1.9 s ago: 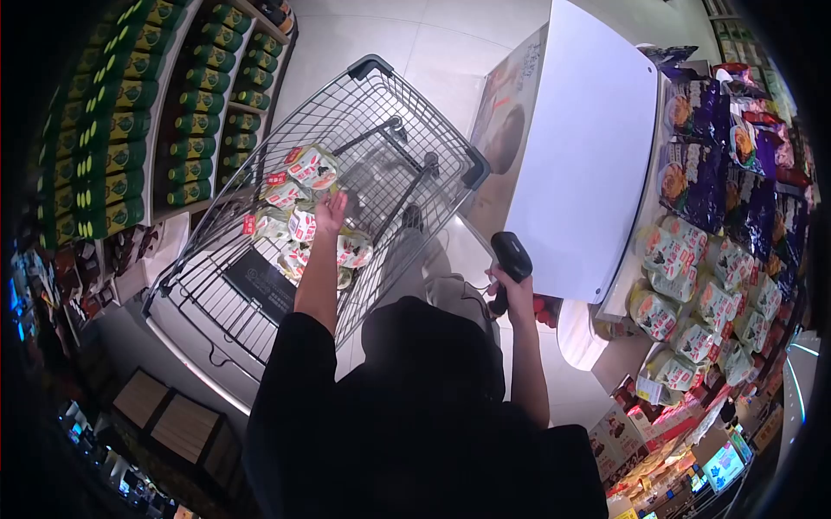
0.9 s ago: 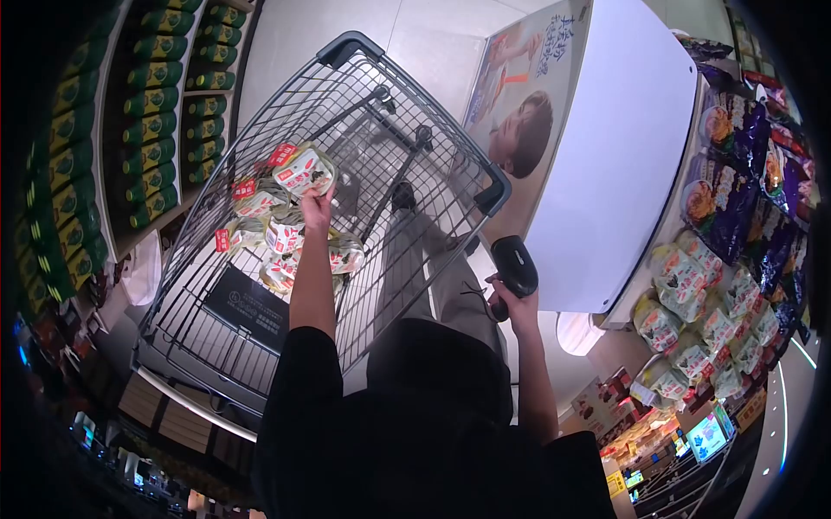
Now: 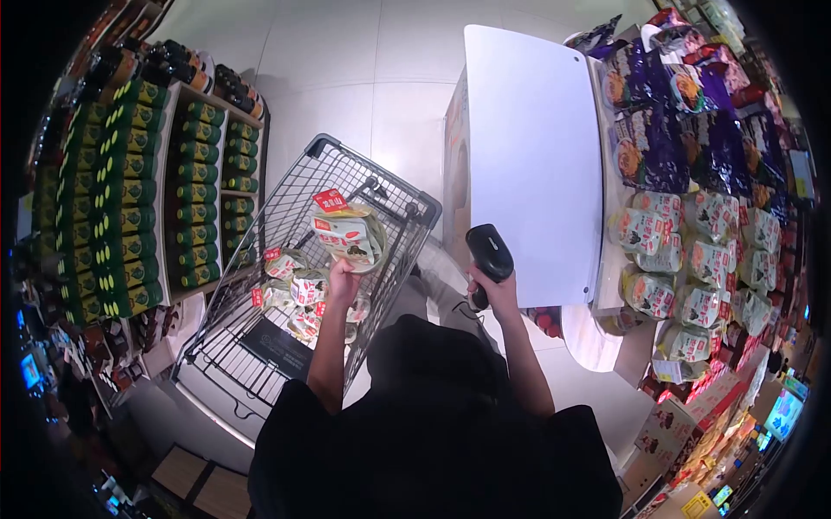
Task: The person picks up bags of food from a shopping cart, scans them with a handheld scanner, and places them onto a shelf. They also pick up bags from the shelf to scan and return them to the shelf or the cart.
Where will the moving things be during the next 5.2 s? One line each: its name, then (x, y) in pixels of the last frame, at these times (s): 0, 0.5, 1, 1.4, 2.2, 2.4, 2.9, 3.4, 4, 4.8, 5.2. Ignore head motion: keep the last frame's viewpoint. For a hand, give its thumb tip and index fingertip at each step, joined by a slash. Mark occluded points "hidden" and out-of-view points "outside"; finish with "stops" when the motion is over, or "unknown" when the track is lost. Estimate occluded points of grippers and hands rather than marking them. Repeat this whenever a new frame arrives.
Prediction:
black handheld barcode scanner: (488, 256) (558, 306) (599, 375) (611, 390) (645, 406) (651, 402) (654, 363) (661, 325) (653, 310) (665, 326) (646, 348)
pale green food bag with red tag: (348, 236) (477, 267) (570, 342) (590, 364) (597, 334) (602, 322) (617, 308) (640, 284) (637, 274) stops
left hand: (349, 266)/(351, 241) (452, 293)/(464, 267) (544, 347)/(558, 329) (569, 369)/(582, 348) (577, 347)/(584, 325) (582, 334)/(589, 314) (600, 309)/(606, 295) (625, 291)/(629, 276) (621, 277)/(623, 265) (618, 277)/(617, 265) (600, 297)/(607, 278)
right hand: (472, 271)/(473, 268) (541, 315)/(545, 301) (587, 378)/(590, 369) (604, 391)/(606, 384) (640, 413)/(637, 408) (645, 410)/(641, 405) (649, 364)/(649, 355) (653, 323)/(652, 324) (646, 311)/(645, 310) (663, 325)/(660, 321) (638, 351)/(638, 345)

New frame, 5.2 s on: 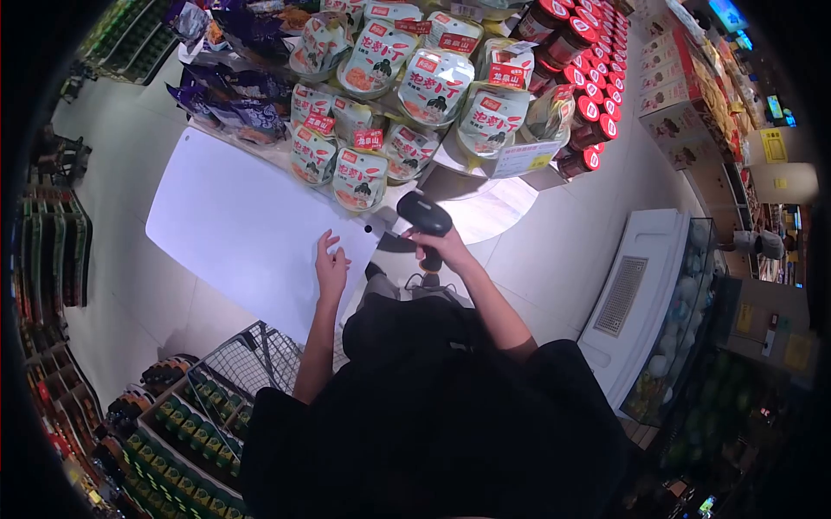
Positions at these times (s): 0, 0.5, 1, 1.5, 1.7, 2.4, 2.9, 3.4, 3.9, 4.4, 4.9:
black handheld barcode scanner: (425, 217) (431, 275) (388, 295) (322, 358) (279, 386) (281, 418) (328, 426) (354, 414) (333, 423) (311, 436) (284, 444)
wire shopping cart: (247, 370) (247, 370) (247, 370) (247, 370) (288, 428) (279, 422) (274, 419) (282, 427) (269, 440) (251, 446) (239, 446)
left hand: (340, 249)/(327, 230) (408, 262)/(417, 252) (364, 350)/(363, 339) (309, 423)/(288, 424) (309, 427)/(283, 421) (312, 426)/(299, 420) (328, 430)/(311, 424) (338, 433)/(317, 427) (330, 438)/(311, 430) (310, 441)/(292, 430) (283, 432)/(284, 424)
right hand: (414, 237)/(413, 228) (433, 296)/(433, 286) (392, 315)/(396, 309) (330, 374)/(332, 367) (288, 400)/(290, 392) (293, 424)/(291, 413) (336, 438)/(331, 424) (362, 427)/(361, 415) (343, 435)/(341, 423) (316, 448)/(316, 437) (289, 456)/(290, 447)

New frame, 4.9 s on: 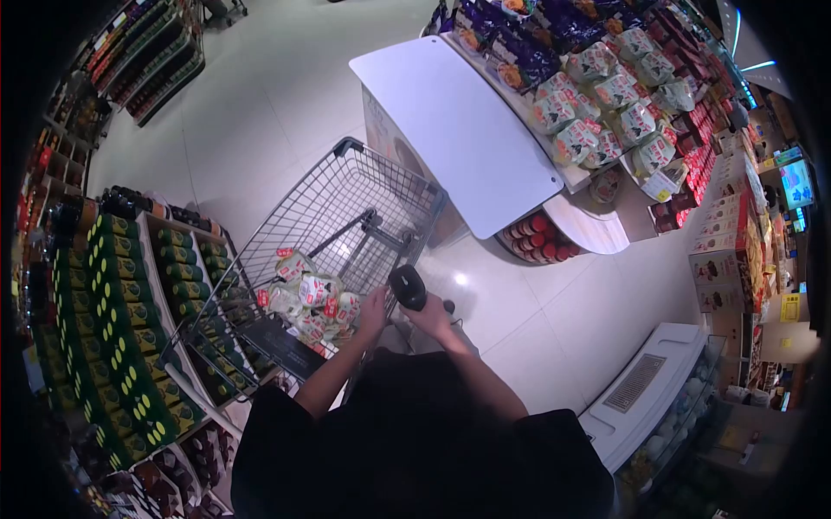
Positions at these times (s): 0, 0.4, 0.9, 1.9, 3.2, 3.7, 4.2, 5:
black handheld barcode scanner: (408, 288) (398, 279) (387, 286) (389, 289) (401, 276) (403, 268) (543, 289) (649, 361)
pale green food bag with red tag: (344, 309) (344, 309) (344, 309) (365, 303) (355, 301) (374, 262) (483, 282) (617, 300)
left hand: (383, 293)/(385, 287) (348, 327)/(340, 324) (348, 310)/(334, 307) (361, 287)/(356, 291) (341, 284)/(347, 277) (352, 267)/(353, 253) (461, 268)/(465, 251) (614, 292)/(610, 282)
right hand: (402, 305)/(408, 297) (391, 298)/(396, 292) (383, 304)/(389, 298) (385, 307)/(390, 298) (391, 294)/(394, 292) (378, 286)/(403, 257) (522, 297)/(523, 293) (640, 375)/(647, 365)

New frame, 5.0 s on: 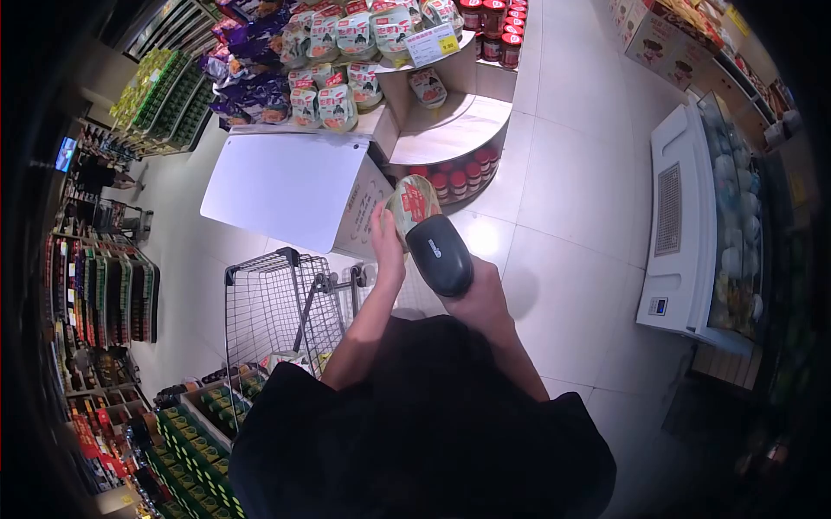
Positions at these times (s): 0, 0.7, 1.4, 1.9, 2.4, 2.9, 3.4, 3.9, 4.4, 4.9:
black handheld barcode scanner: (440, 256) (490, 144) (483, 91) (504, 88) (493, 79) (486, 86) (487, 88) (494, 94) (552, 135) (538, 154)
pale green food bag with red tag: (414, 206) (457, 179) (473, 130) (480, 129) (475, 105) (471, 101) (470, 109) (475, 97) stops
left hand: (385, 210)/(389, 201) (440, 162)/(441, 157) (454, 105)/(460, 106) (468, 107)/(474, 111) (483, 96)/(481, 99) (471, 91)/(474, 92) (467, 100)/(466, 101) (465, 87)/(465, 93) (476, 87)/(466, 91) (440, 191)/(438, 193)
right hand: (439, 283)/(443, 262) (469, 155)/(489, 143) (481, 98)/(486, 92) (501, 94)/(507, 96) (493, 84)/(495, 81) (484, 89)/(489, 88) (486, 91)/(489, 92) (490, 99)/(494, 104) (549, 141)/(552, 144) (537, 161)/(540, 162)

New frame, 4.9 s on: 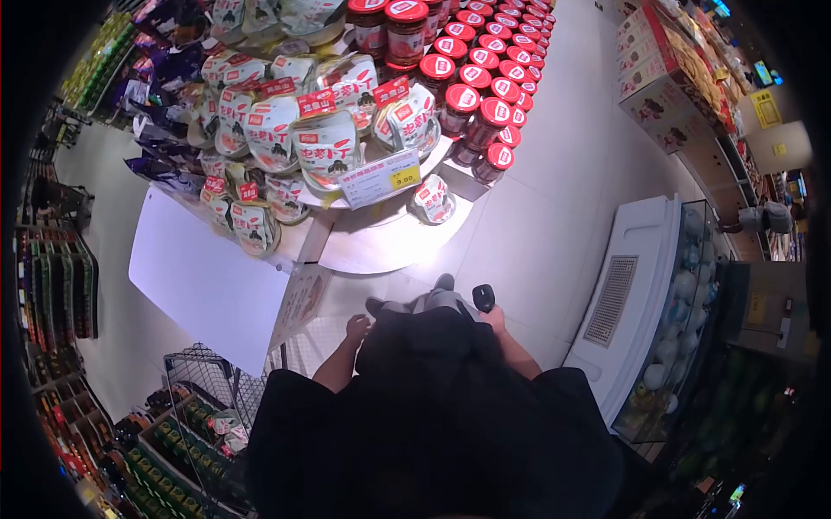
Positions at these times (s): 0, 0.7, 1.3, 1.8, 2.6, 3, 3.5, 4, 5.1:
black handheld barcode scanner: (483, 298) (444, 294) (428, 329) (342, 378) (244, 411) (214, 418) (214, 427) (224, 427) (203, 434)
pale green food bag with barcode label: hidden (237, 436) (237, 436) (237, 436) (237, 436) (237, 436) (237, 436) (235, 430) (216, 449)
left hand: (369, 316)/(367, 312) (352, 339)/(350, 333) (368, 380)/(366, 372) (323, 429)/(320, 421) (258, 443)/(257, 436) (239, 455)/(239, 451) (249, 431)/(254, 428) (249, 422)/(248, 418) (219, 444)/(221, 436)
right hand: (479, 310)/(483, 307) (449, 306)/(450, 295) (436, 340)/(434, 329) (353, 390)/(349, 376) (253, 421)/(253, 414) (219, 426)/(223, 423) (214, 431)/(219, 430) (223, 430)/(228, 429) (207, 449)/(213, 442)

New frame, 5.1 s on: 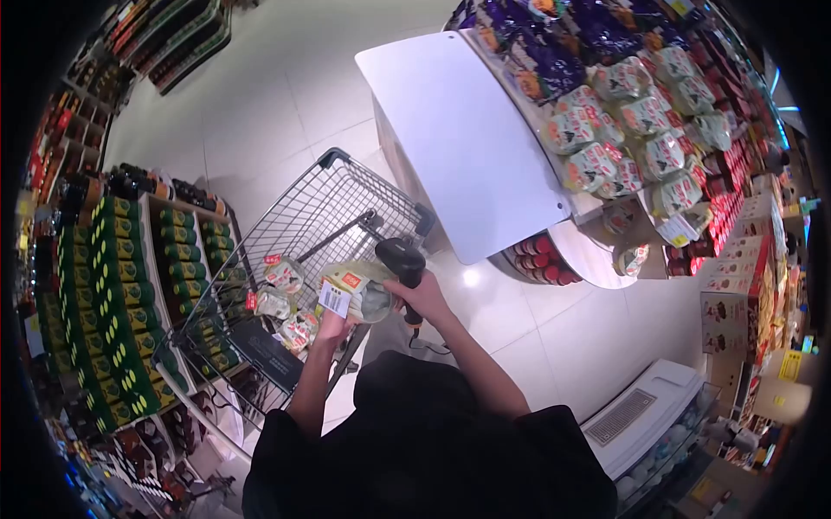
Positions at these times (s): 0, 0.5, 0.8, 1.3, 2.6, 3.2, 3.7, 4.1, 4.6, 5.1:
black handheld barcode scanner: (401, 263) (532, 343) (594, 367) (641, 353) (686, 317) (651, 285) (642, 296) (636, 283) (638, 291) (643, 305)
pale green food bag with barcode label: (355, 293) (496, 369) (578, 379) (632, 337) (677, 303) (648, 266) (641, 257) (634, 257) (637, 256) (643, 255)
left hand: (344, 292)/(350, 285) (462, 372)/(474, 339) (535, 380)/(543, 351) (586, 322)/(593, 319) (636, 296)/(634, 294) (614, 274)/(613, 265) (610, 264)/(607, 250) (603, 267)/(596, 252) (608, 267)/(601, 253) (578, 266)/(574, 266)
right hand: (387, 285)/(394, 284) (525, 356)/(516, 345) (592, 370)/(578, 363) (638, 354)/(630, 347) (683, 323)/(681, 314) (649, 286)/(645, 286) (640, 297)/(636, 296) (635, 283)/(631, 284) (636, 295)/(633, 295) (641, 304)/(637, 304)

